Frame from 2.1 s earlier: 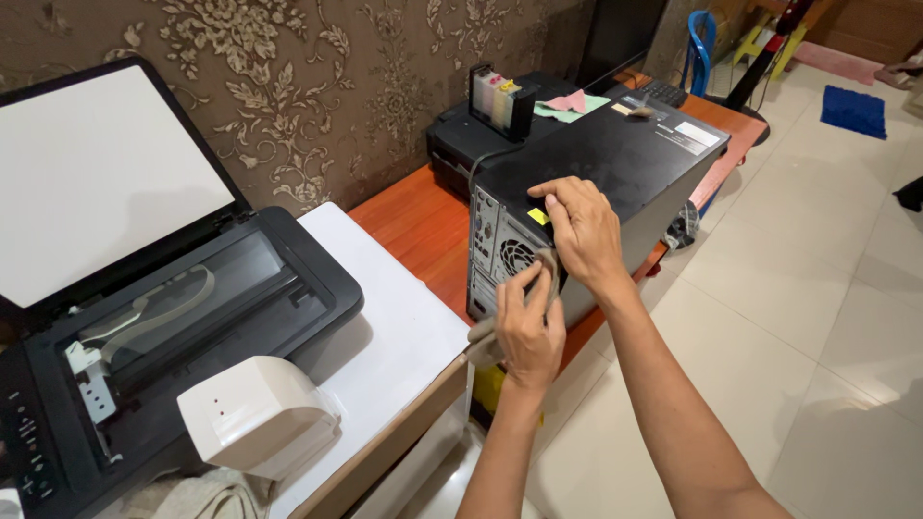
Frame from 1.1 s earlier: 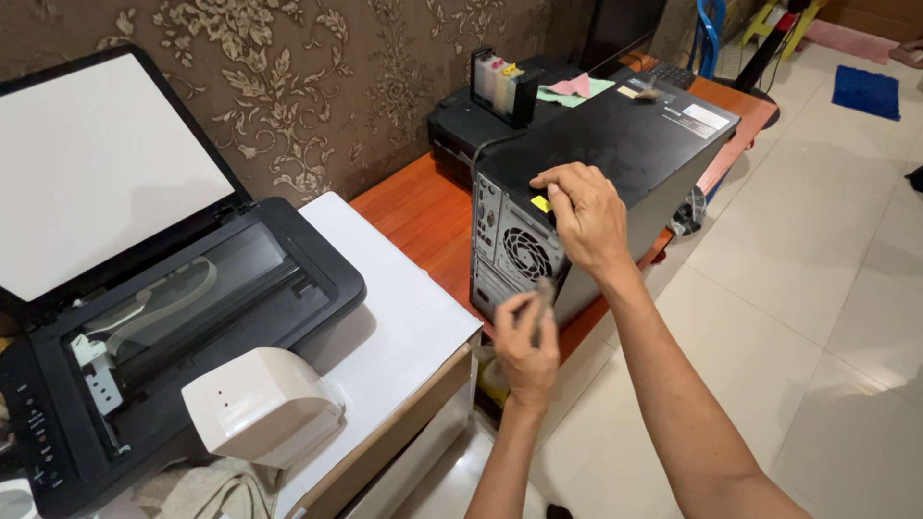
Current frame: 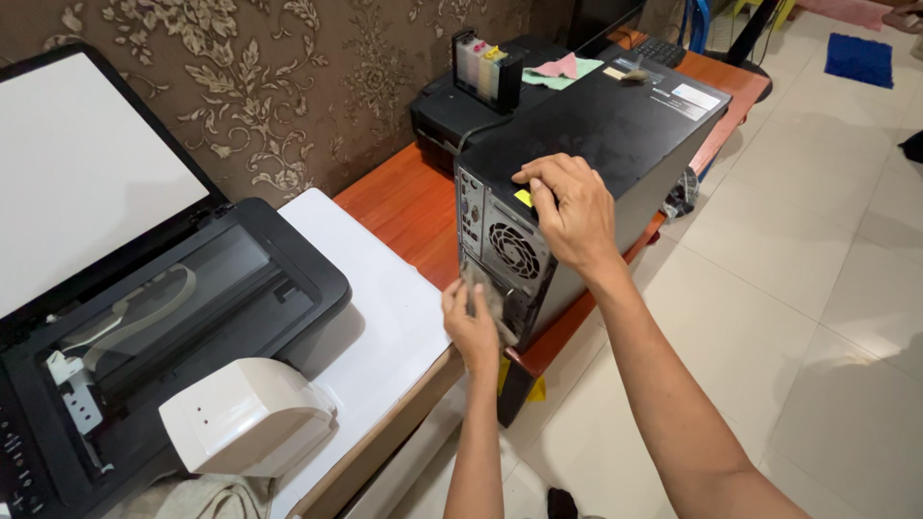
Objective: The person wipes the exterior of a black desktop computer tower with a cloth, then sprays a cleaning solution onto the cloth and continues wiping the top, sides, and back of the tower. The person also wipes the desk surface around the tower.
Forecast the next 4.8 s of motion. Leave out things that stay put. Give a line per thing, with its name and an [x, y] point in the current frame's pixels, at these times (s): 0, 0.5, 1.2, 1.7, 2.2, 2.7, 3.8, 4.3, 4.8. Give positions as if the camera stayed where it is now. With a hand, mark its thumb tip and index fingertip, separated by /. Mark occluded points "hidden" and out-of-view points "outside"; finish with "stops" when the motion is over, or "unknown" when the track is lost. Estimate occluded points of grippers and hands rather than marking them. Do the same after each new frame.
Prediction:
grey-beige cleaning cloth: [487, 303] [485, 309] [488, 314] [485, 291] [471, 278] [497, 300] [503, 337] [502, 322] [523, 325]
left hand: [477, 289]/[471, 282] [471, 296]/[466, 287] [470, 301]/[465, 291] [496, 311]/[491, 285] [474, 291]/[470, 272] [493, 316]/[496, 296] [488, 327]/[487, 316] [489, 319]/[488, 304] [514, 329]/[510, 309]

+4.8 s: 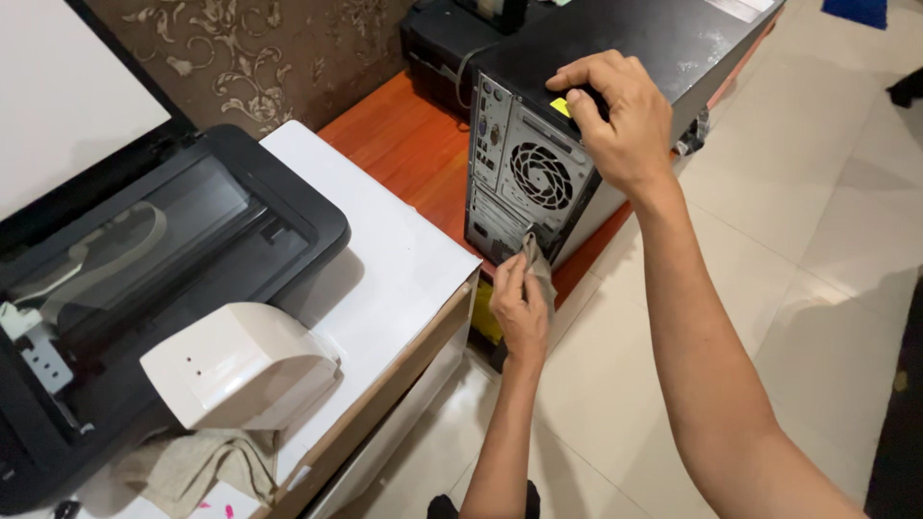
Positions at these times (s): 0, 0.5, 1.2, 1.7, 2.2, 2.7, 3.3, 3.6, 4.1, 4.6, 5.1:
grey-beige cleaning cloth: [538, 268] [541, 257] [532, 277] [506, 292] [493, 256] [494, 265] [474, 271] [471, 254] stops
left hand: [529, 273]/[524, 253] [536, 271]/[537, 246] [528, 292]/[532, 265] [494, 283]/[489, 273] [491, 259]/[489, 237] [484, 252]/[481, 230] [475, 257]/[458, 252] [469, 236]/[460, 231] [480, 242]/[463, 225] [478, 243]/[463, 233] [478, 247]/[471, 243]

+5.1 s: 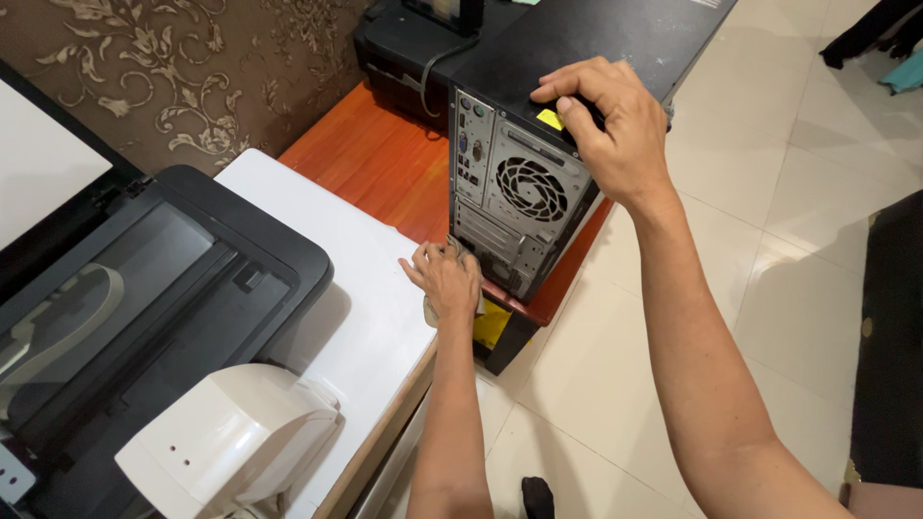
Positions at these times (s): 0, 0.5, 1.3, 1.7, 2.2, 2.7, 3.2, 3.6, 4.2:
grey-beige cleaning cloth: [457, 265] [459, 266] [512, 303] [521, 306] [505, 333] [459, 181] [486, 146] [524, 212] [617, 235]
left hand: [464, 258]/[456, 254] [462, 253]/[453, 251] [512, 311]/[506, 296] [521, 312]/[511, 295] [489, 312]/[482, 307] [461, 175]/[452, 148] [499, 165]/[490, 133] [509, 182]/[501, 160] [593, 190]/[581, 170]
right hand: [567, 99]/[547, 98] [567, 100]/[547, 98] [566, 101]/[546, 98] [566, 103]/[546, 100] [569, 103]/[547, 99] [571, 111]/[550, 102] [569, 111]/[552, 103] [582, 105]/[553, 104] [640, 249]/[629, 188]

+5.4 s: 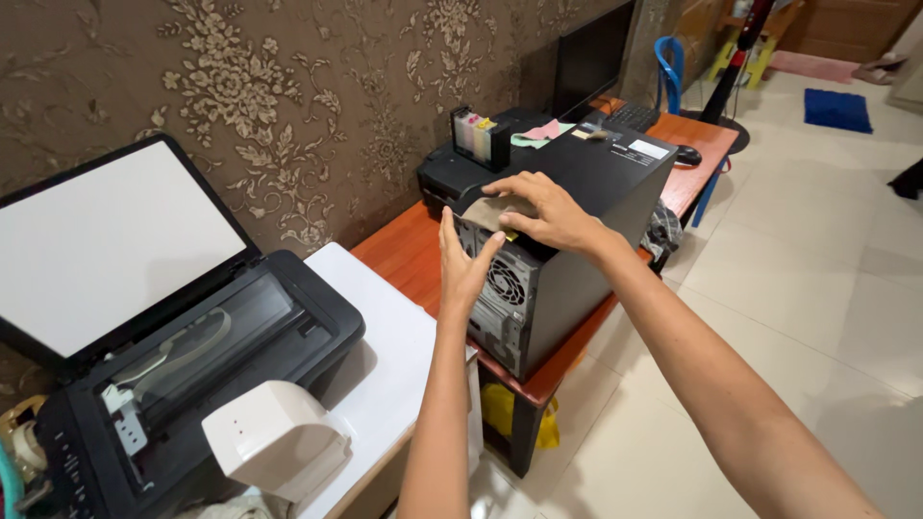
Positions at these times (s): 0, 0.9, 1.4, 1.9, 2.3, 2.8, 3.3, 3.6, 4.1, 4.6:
grey-beige cleaning cloth: [495, 213] [505, 208] [515, 212] [514, 201] [504, 206] [531, 219] [518, 242] [526, 251] [542, 233] [525, 199]
right hand: [503, 222]/[494, 205] [465, 210]/[463, 204] [470, 213]/[472, 203] [474, 194]/[478, 185] [481, 207]/[477, 199] [515, 225]/[512, 215] [526, 246]/[518, 237] [542, 254]/[530, 252] [551, 233]/[543, 228] [516, 194]/[511, 189]

